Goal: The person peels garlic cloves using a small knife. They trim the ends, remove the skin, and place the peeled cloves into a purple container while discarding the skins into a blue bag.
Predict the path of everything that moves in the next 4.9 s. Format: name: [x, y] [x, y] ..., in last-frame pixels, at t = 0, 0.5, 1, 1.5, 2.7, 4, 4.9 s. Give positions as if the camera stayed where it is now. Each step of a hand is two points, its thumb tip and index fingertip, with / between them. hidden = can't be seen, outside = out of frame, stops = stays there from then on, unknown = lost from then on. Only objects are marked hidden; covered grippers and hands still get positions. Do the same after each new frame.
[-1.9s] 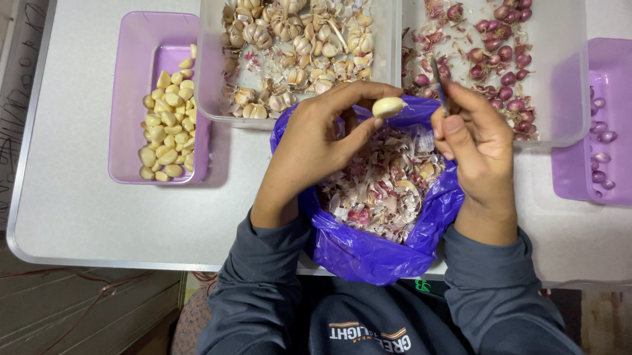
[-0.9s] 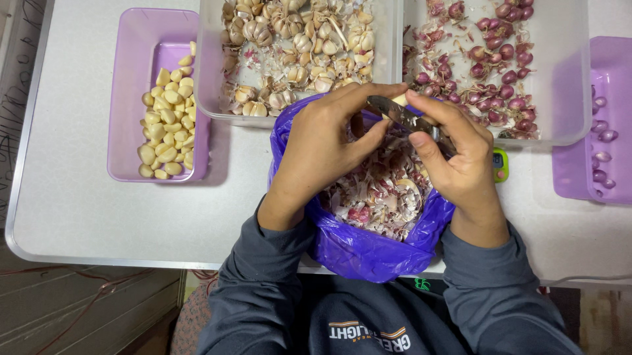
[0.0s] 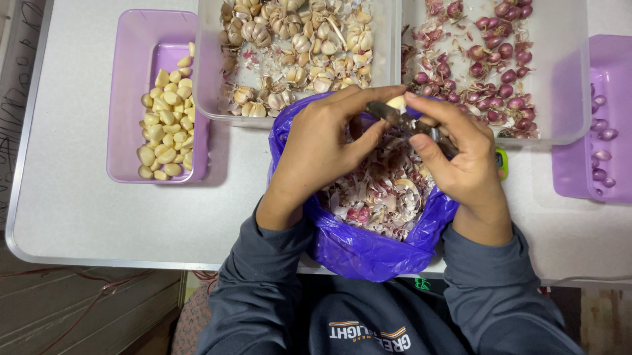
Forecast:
small knife: [413, 125] [434, 93] [451, 89] [408, 132] [452, 96] [396, 53] [389, 61]
pale yellow garlic clove: [395, 105] [390, 101] [391, 100] [391, 93] [367, 122] [364, 47] [370, 61]
left hand: [385, 125]/[398, 86] [381, 122]/[392, 81] [378, 122]/[392, 78] [372, 118]/[396, 74] [363, 141]/[375, 109] [364, 61]/[363, 32] [371, 76]/[363, 56]
right hand: [410, 136]/[414, 100] [434, 112]/[436, 84] [451, 108]/[453, 71] [408, 145]/[411, 97] [444, 114]/[452, 85] [390, 60]/[383, 23] [392, 73]/[380, 49]

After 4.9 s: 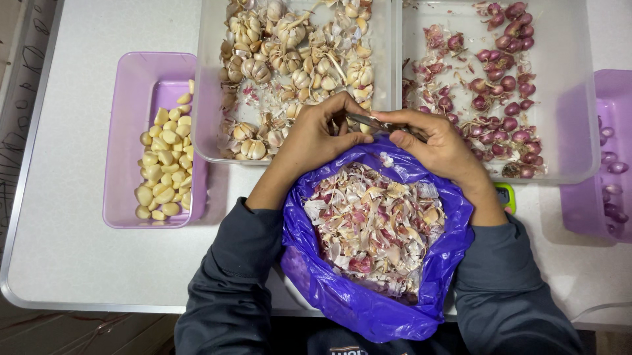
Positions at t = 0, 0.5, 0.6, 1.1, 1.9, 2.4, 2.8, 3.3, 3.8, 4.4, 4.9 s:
small knife: [385, 126] [386, 124] [387, 124] [389, 121] [404, 152] [384, 130] [388, 128] [397, 113] [417, 185] [424, 141] [408, 193]
pale yellow garlic clove: [366, 125] [366, 125] [366, 124] [366, 122] [364, 122] [368, 127] [367, 127] [364, 119] [332, 144] [349, 193] [359, 184]
blue plastic bag of peels: [375, 235] [375, 235] [375, 235] [375, 235] [375, 235] [375, 235] [375, 235] [375, 235] [375, 235] [376, 228] [366, 244]
left hand: [368, 140]/[359, 121] [369, 140]/[360, 119] [369, 140]/[360, 118] [364, 133]/[363, 113] [368, 135]/[361, 116] [370, 140]/[363, 122] [370, 141]/[359, 120] [365, 133]/[360, 113] [331, 155]/[331, 131] [346, 201]/[346, 183] [355, 191]/[356, 169]
right hand: [388, 138]/[376, 115] [392, 136]/[380, 116] [393, 136]/[379, 116] [397, 134]/[382, 115] [411, 164]/[397, 130] [391, 141]/[377, 119] [394, 140]/[377, 121] [409, 127]/[392, 107] [436, 199]/[424, 174] [432, 149]/[435, 139] [417, 213]/[416, 173]

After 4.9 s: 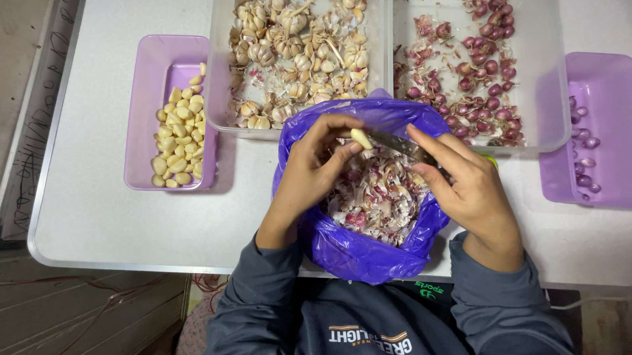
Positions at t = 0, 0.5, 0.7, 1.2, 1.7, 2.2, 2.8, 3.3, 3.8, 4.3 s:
small knife: [407, 148] [389, 156] [387, 154] [390, 154] [394, 164] [395, 151] [397, 152] [390, 154] [392, 155] [398, 148]
pale yellow garlic clove: [361, 139] [374, 135] [373, 136] [378, 137] [380, 143] stops
left hand: [357, 146]/[359, 126] [364, 145]/[367, 120] [360, 151]/[362, 122] [370, 155]/[375, 124] [365, 162]/[380, 131] [375, 155]/[384, 127] [374, 158]/[381, 129] [367, 157]/[380, 128] [369, 154]/[377, 127] [373, 153]/[376, 135]
right hand: [415, 167]/[415, 128] [398, 171]/[392, 132] [396, 169]/[391, 128] [393, 167]/[395, 127] [401, 176]/[399, 138] [403, 162]/[395, 135] [410, 170]/[402, 139] [404, 170]/[394, 139] [403, 169]/[396, 137] [403, 161]/[393, 133]

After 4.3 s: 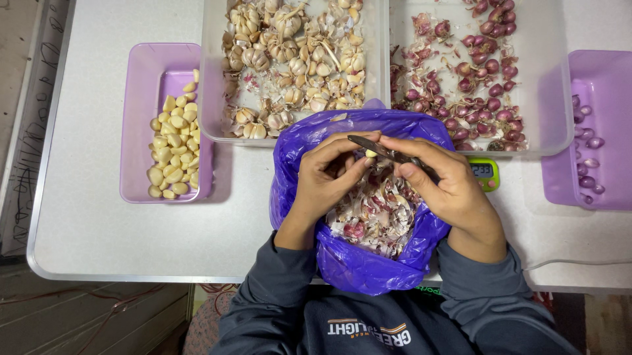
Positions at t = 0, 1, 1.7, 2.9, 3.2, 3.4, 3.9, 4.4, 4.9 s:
small knife: [392, 155] [381, 161] [381, 155] [394, 152] [383, 160] [395, 148] [397, 150] [390, 153] [383, 160]
left hand: [367, 160]/[370, 142] [363, 159]/[366, 136] [366, 157]/[362, 139] [364, 156]/[353, 137] [364, 159]/[365, 135] [366, 156]/[361, 135] [365, 155]/[358, 136] [367, 157]/[365, 140] [365, 157]/[366, 136]

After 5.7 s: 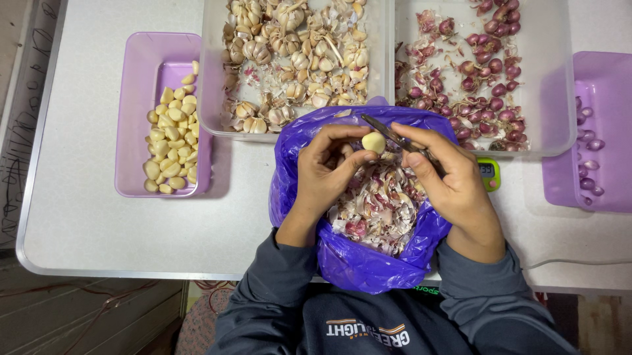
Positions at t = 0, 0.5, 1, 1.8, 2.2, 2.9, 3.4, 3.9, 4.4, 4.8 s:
small knife: [401, 142] [383, 161] [381, 158] [402, 141] [402, 147] [383, 167] [412, 157] [404, 152] [381, 163] [382, 166]
pale yellow garlic clove: [373, 143] [367, 142] [372, 143] [364, 145] [131, 122] hidden hidden hidden hidden hidden
cream garlic clove: hidden hidden hidden hidden [199, 155] [244, 123] [337, 105] [386, 130] [372, 142] [373, 145]
tan unpeeled garlic clove: hidden hidden hidden hidden [190, 165] [231, 122] [325, 93] hidden hidden hidden
left hand: [370, 155]/[363, 133] [359, 153]/[358, 128] [367, 159]/[363, 141] [367, 159]/[359, 133] [130, 138]/[131, 113] [220, 141]/[195, 103] [315, 103]/[321, 78] [383, 150]/[383, 119] [363, 158]/[362, 130] [362, 156]/[372, 132]
right hand: [406, 154]/[399, 126] [395, 174]/[387, 138] [389, 170]/[384, 140] [413, 155]/[417, 143] [411, 160]/[415, 143] [394, 181]/[388, 151] [412, 166]/[415, 138] [416, 168]/[419, 130] [393, 177]/[390, 134] [398, 178]/[390, 139]

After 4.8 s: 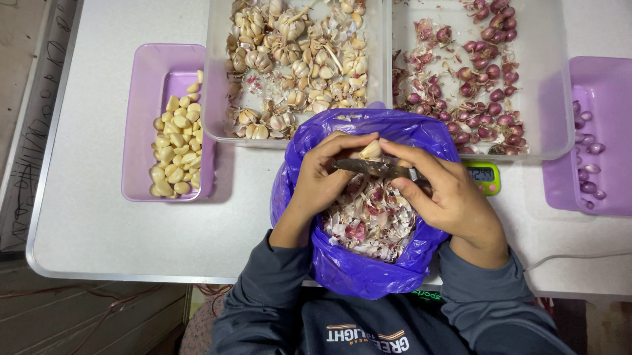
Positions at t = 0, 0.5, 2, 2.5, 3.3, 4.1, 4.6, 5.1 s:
small knife: [380, 170] [373, 160] [393, 155] [393, 149] [396, 155] [400, 143] [403, 149] [404, 154]
cream garlic clove: [371, 150] [366, 146] [363, 153] [367, 152] [367, 154] [372, 150] [386, 162] [388, 165]
tan unpeeled garlic clove: hidden hidden [335, 163] [336, 164] [335, 164] [340, 166] [348, 175] hidden
left hand: [361, 161]/[370, 137] [360, 161]/[370, 131] [363, 167]/[363, 140] [366, 164]/[369, 139] [366, 166]/[368, 133] [370, 167]/[372, 134] [376, 176]/[383, 147] [375, 172]/[384, 151]
right hand: [396, 182]/[387, 144] [387, 172]/[382, 137] [400, 168]/[390, 138] [401, 161]/[396, 135] [401, 169]/[396, 135] [415, 153]/[402, 146] [377, 173]/[406, 164] [377, 176]/[408, 167]

